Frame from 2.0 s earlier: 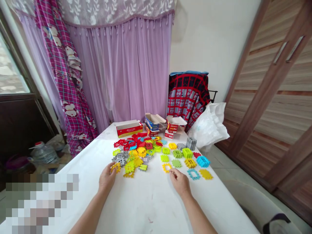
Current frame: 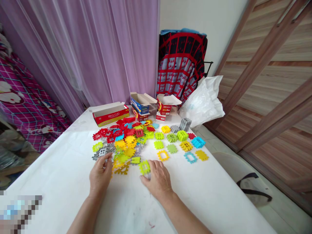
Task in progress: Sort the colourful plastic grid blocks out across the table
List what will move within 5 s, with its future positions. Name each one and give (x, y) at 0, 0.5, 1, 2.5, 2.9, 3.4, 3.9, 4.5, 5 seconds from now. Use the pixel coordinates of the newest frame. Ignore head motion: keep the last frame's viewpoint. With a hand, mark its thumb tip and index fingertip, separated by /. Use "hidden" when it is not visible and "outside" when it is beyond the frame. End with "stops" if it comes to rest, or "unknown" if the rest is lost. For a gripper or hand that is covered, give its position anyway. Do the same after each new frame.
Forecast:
lime green square frame block: (144, 168) (151, 168) (184, 133) stops
right hand: (144, 175)/(147, 163) (154, 175)/(154, 162) (187, 136)/(192, 130) (181, 136)/(187, 128) (182, 137)/(187, 129) (183, 137)/(187, 129) (182, 137)/(187, 131) (195, 134)/(193, 132) (173, 154)/(168, 153)

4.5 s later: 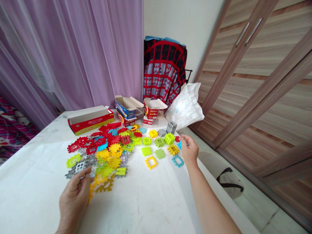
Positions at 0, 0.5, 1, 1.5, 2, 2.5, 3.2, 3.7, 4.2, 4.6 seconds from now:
left hand: (89, 175)/(89, 169) (86, 176)/(88, 171) (78, 176)/(80, 170) (80, 175)/(83, 170) stops
right hand: (182, 138)/(180, 136) (161, 160)/(157, 159) (161, 160)/(157, 158) (163, 148)/(164, 149) (161, 148)/(164, 148) (161, 147)/(163, 148) (161, 147)/(164, 147) (171, 139)/(177, 131) (170, 140)/(175, 134) (170, 140)/(174, 135)

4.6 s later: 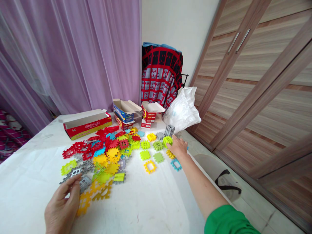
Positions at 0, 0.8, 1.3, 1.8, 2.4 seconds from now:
left hand: (78, 183)/(80, 177) (77, 183)/(79, 177) (73, 183)/(75, 177) (66, 194)/(69, 184) (64, 209)/(69, 196)
right hand: (168, 143)/(172, 138) (163, 159)/(159, 158) (145, 177)/(139, 177) (145, 184)/(138, 183) (146, 193)/(139, 193)

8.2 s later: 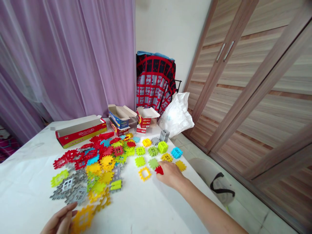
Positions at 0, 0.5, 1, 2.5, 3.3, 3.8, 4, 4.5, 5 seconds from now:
solid red square block: (159, 170) (159, 175) (158, 177) (161, 177) stops
solid red square block: hidden hidden hidden hidden hidden (109, 152) (109, 152) (123, 168) (133, 193)
right hand: (160, 173)/(160, 168) (159, 171)/(161, 168) (158, 169)/(157, 173) (134, 194)/(130, 196) (134, 190)/(129, 194) (109, 158)/(109, 148) (110, 157)/(108, 148) (128, 176)/(122, 160) (138, 199)/(135, 183)

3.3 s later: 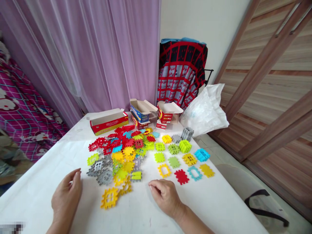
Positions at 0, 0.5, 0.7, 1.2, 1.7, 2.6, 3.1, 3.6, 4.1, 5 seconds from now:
solid red square block: hidden (130, 142) (130, 143) (144, 160) (152, 185) (150, 183) (152, 185) (182, 176) stops
right hand: (153, 183)/(147, 185) (130, 148)/(130, 139) (131, 147)/(129, 139) (147, 168)/(142, 152) (156, 192)/(153, 177) (148, 189)/(151, 174) (154, 193)/(155, 175) (184, 183)/(194, 169) (185, 182)/(191, 169) (185, 182)/(189, 169)

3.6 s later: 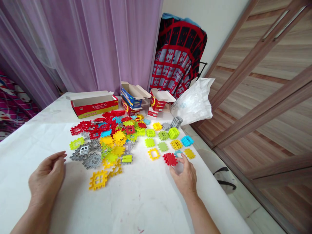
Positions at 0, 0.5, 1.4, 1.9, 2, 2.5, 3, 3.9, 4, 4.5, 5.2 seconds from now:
right hand: (171, 164)/(180, 153) (172, 164)/(178, 153) (172, 164)/(176, 153) (172, 164)/(176, 153) (172, 164)/(176, 153) (172, 165)/(176, 153) (171, 164)/(177, 154) (171, 164)/(175, 154) (171, 164)/(175, 154) (171, 163)/(175, 153) (182, 146)/(180, 141)

